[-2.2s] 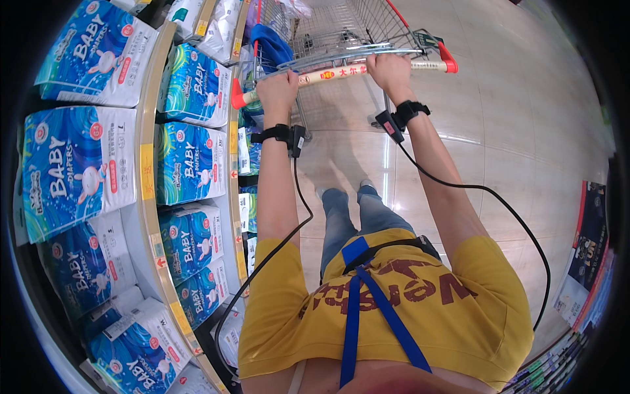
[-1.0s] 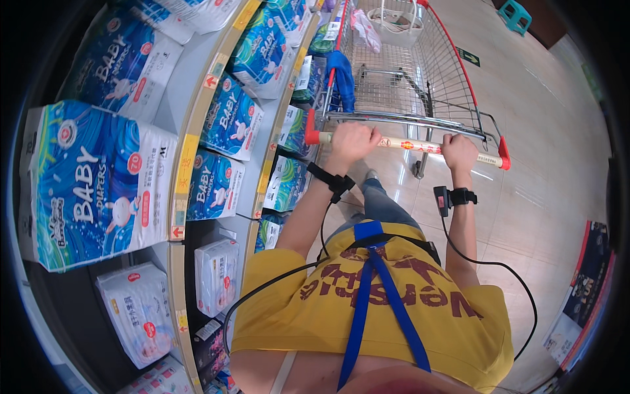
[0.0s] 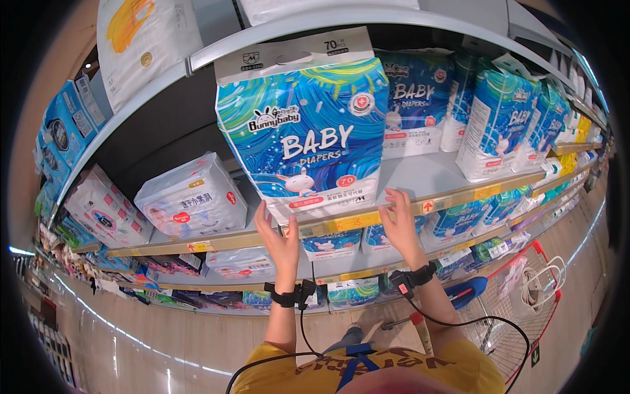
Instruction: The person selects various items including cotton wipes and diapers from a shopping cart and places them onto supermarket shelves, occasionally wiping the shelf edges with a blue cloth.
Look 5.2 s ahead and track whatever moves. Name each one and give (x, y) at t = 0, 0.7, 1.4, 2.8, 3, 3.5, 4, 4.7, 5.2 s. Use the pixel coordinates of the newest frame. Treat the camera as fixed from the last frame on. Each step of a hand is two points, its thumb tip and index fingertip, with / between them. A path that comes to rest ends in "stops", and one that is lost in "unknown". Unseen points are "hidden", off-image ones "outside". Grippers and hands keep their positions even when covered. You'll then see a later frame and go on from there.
blue Bunnybaby diaper pack: (307, 136) (314, 144) (500, 211) (484, 355) (479, 353) stops
blue cleaning cloth: (466, 292) (466, 292) (466, 292) (475, 292) (472, 293) (473, 273) (394, 234) (314, 228) (411, 208)
left hand: (296, 217)/(269, 202) (290, 201)/(244, 188) (463, 240)/(459, 206) (477, 310)/(477, 299) (473, 291)/(470, 283) (466, 281)/(476, 257) (396, 223)/(391, 208) (296, 206)/(295, 197) (409, 190)/(410, 180)
right hand: (382, 208)/(389, 191) (368, 185)/(392, 155) (517, 296)/(540, 289) (494, 343)/(500, 339) (471, 305)/(477, 300) (472, 269)/(480, 262) (405, 247)/(415, 210) (305, 213)/(302, 203) (414, 196)/(413, 187)

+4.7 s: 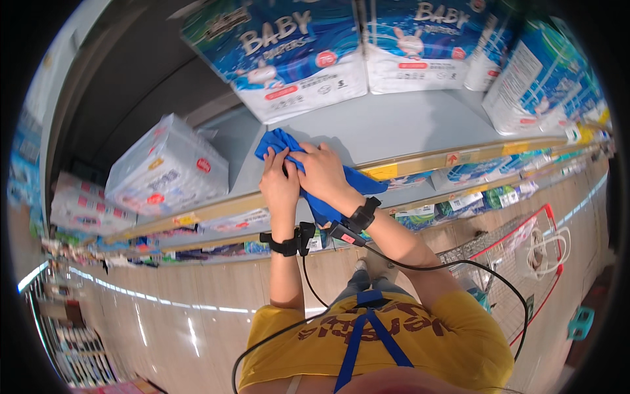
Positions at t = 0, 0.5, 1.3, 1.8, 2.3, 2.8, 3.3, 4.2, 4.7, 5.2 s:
blue Bunnybaby diaper pack: (477, 298) (477, 298) (477, 298) (477, 298) (484, 317) (480, 317) (505, 317) (549, 302) (535, 242) (520, 226)
blue cleaning cloth: (313, 177) (427, 152) (481, 154) (499, 242) (483, 242) stops
left hand: (288, 159)/(285, 147) (431, 135)/(431, 122) (480, 169)/(466, 129) (484, 215)/(491, 200) (480, 284)/(492, 278) (473, 305)/(478, 301) (505, 298)/(506, 292) (511, 264)/(541, 219) (494, 218)/(502, 177) (474, 222)/(483, 191)
right hand: (300, 166)/(296, 154) (436, 142)/(435, 132) (506, 173)/(513, 162) (523, 274)/(532, 267) (490, 308)/(496, 305) (483, 325)/(483, 323) (512, 324)/(512, 321) unknown

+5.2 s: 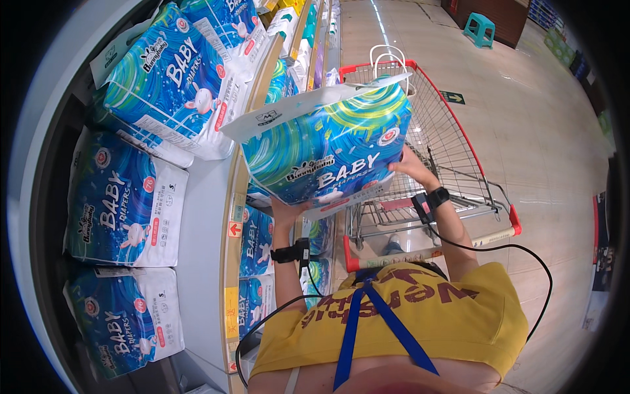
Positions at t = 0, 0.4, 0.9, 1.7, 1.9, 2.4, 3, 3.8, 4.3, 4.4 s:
red-trimmed metal shopping cart: (418, 158) (418, 158) (418, 158) (418, 158) (418, 158) (418, 158) (418, 158) (441, 186) (427, 268) (425, 288)
blue Bunnybaby diaper pack: (327, 150) (312, 158) (170, 238) (143, 340) (139, 342) (148, 349) (163, 347) stops
left hand: (311, 203)/(286, 181) (315, 209)/(297, 196) (229, 300)/(199, 297) (181, 356)/(163, 374) (190, 354)/(171, 373) (197, 359)/(178, 380) (285, 280)/(255, 282) (404, 236)/(392, 245) (406, 323)/(393, 327) (405, 342)/(392, 344)
right hand: (388, 168)/(386, 134) (373, 176)/(374, 139) (275, 187)/(264, 160) (171, 292)/(155, 260) (181, 295)/(166, 269) (193, 289)/(185, 265) (365, 218)/(355, 211) (480, 218)/(482, 226) (478, 298)/(480, 300) (474, 317)/(477, 318)

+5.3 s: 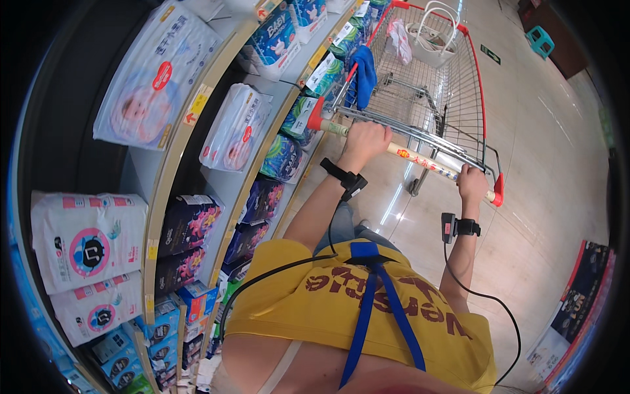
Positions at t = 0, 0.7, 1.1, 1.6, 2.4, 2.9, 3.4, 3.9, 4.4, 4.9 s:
red-trimmed metal shopping cart: (418, 89) (419, 56) stops
blue cleaning cloth: (362, 75) (362, 75) (362, 75) (362, 75) (362, 75) (362, 75) (370, 46) (371, 51) (350, 14) (183, 99)
white Huggies diaper pack: (157, 77) (151, 83) (167, 81) (239, 33) (418, 90) (417, 107) (422, 81) stops
left hand: (388, 124)/(374, 134) (149, 129)/(120, 143) (152, 124)/(124, 139) (211, 86)/(178, 75) (377, 91)/(376, 79) (385, 107)/(379, 95) (390, 48)/(394, 40) (369, 34)/(363, 35) outside (139, 107)/(130, 108)
right hand: (466, 162)/(468, 175) (231, 45)/(236, 35) (200, 8)/(200, 13) outside (471, 100)/(468, 112) (444, 112)/(438, 118) (430, 79)/(427, 86) (407, 60)/(403, 61) (350, 18)/outside (176, 79)/(147, 75)

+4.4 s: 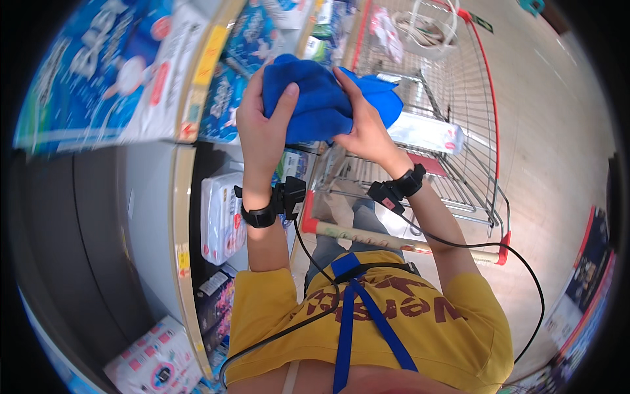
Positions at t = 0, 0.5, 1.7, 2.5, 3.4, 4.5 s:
blue cleaning cloth: (320, 100) (163, 277) (185, 194) (166, 201) (329, 73) (367, 121)
left hand: (293, 84)/(280, 64) (148, 309)/(136, 302) (156, 193)/(156, 194) (175, 231)/(139, 234) (270, 93)/(265, 70) (376, 116)/(370, 121)
right hand: (323, 137)/(334, 71) (163, 288)/(138, 301) (166, 185)/(153, 185) (168, 201)/(143, 191) (380, 91)/(363, 72) (454, 139)/(457, 144)

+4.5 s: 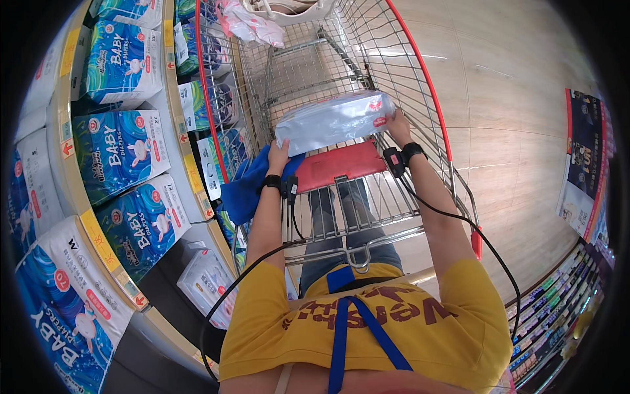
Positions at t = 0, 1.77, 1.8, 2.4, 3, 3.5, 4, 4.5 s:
white Huggies diaper pack: (333, 122) (213, 257) (214, 254) (229, 204) (221, 166) (155, 258) (174, 382) (162, 374)
left hand: (286, 136)/(285, 141) (155, 277)/(157, 267) (156, 275)/(158, 265) (214, 228)/(153, 219) (216, 225)/(170, 205) (197, 288)/(163, 282) (211, 376)/(206, 378) (196, 368)/(191, 374)
right hand: (387, 114)/(392, 116) (335, 150)/(344, 141) (335, 147)/(342, 137) (356, 147)/(341, 108) (313, 156)/(300, 132) (278, 193)/(250, 150) (169, 334)/(138, 320) (146, 330)/(118, 311)

